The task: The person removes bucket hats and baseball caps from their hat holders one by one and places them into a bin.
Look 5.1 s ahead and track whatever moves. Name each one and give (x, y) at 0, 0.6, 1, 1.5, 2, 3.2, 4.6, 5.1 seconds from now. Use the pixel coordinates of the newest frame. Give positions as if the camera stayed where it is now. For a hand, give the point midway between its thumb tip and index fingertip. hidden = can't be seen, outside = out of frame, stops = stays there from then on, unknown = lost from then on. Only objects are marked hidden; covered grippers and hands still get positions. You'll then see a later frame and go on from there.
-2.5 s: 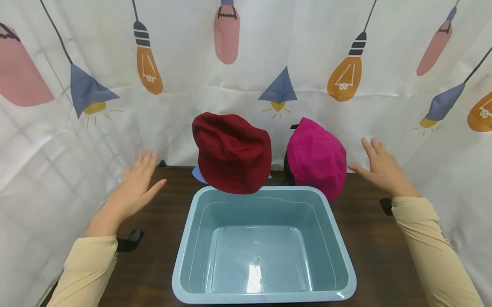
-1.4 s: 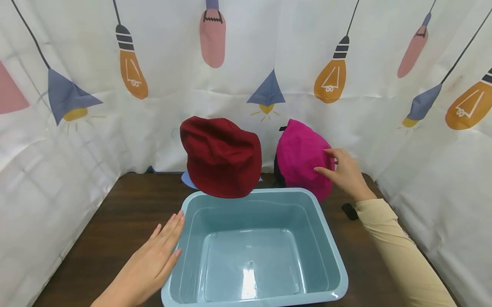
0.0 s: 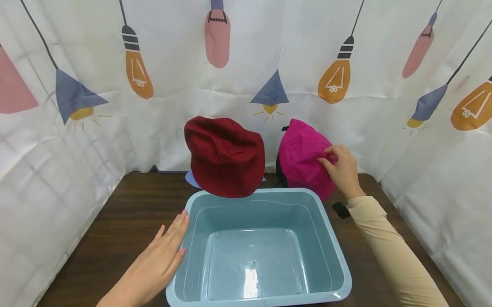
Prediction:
pink baseball cap: (307, 157) (310, 156) (313, 156) (320, 149) (324, 150) (310, 164) (266, 220) (261, 233)
right hand: (316, 157) (327, 148) (331, 142) (340, 130) (344, 124) (329, 131) (281, 192) (272, 207)

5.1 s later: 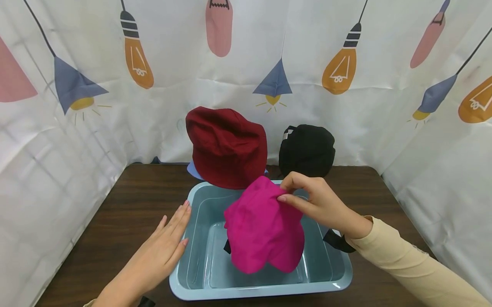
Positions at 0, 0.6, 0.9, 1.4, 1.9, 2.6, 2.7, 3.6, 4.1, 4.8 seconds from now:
pink baseball cap: (264, 226) (259, 237) (259, 241) (258, 248) (260, 253) (256, 256) (256, 256) (252, 256) (255, 253) (255, 253)
right hand: (274, 200) (263, 215) (261, 222) (262, 232) (262, 236) (251, 241) (251, 241) (246, 245) (245, 240) (246, 225)

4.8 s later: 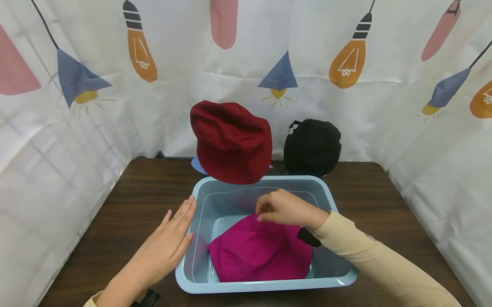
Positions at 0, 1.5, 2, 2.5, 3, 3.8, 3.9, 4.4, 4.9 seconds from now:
right hand: (250, 221) (291, 182) (309, 170) (323, 157) (336, 147) (333, 139) (331, 139) (323, 142) (325, 141)

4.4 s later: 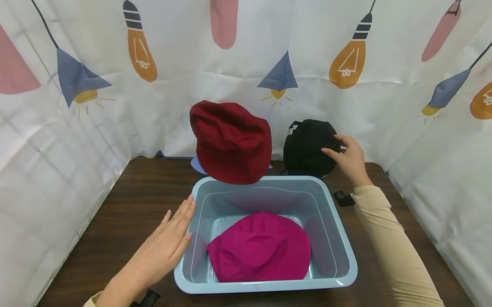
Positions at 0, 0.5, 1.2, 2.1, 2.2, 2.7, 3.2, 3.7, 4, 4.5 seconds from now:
black baseball cap: (311, 148) (312, 148) (313, 149) (318, 149) (319, 149) (326, 149) (331, 145) (337, 140) (341, 135) (343, 130)
right hand: (323, 143) (325, 141) (328, 140) (334, 129) (336, 128) (346, 123) (352, 118) (360, 112) (364, 105) (366, 95)

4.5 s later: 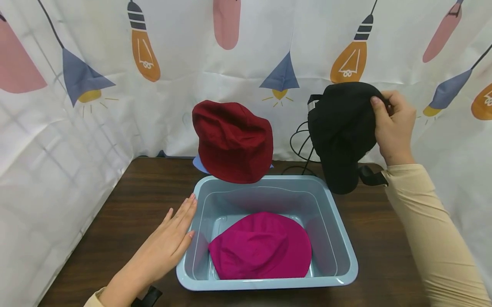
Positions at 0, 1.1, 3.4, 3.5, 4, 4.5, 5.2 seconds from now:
black baseball cap: (344, 130) (314, 147) (268, 229) (267, 230) (267, 236) (261, 245) (257, 249)
right hand: (367, 95) (339, 106) (273, 199) (273, 201) (269, 216) (250, 228) (230, 238)

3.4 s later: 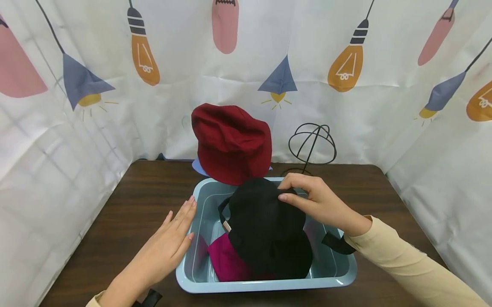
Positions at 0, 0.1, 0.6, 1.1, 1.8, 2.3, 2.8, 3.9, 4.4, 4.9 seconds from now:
black baseball cap: (267, 230) (266, 230) (267, 237) (259, 246) (255, 250) (252, 249) (253, 250) (255, 252) (256, 245) (256, 245)
right hand: (272, 200) (272, 202) (267, 218) (250, 230) (229, 239) (229, 242) (228, 242) (228, 245) (219, 238) (218, 225)

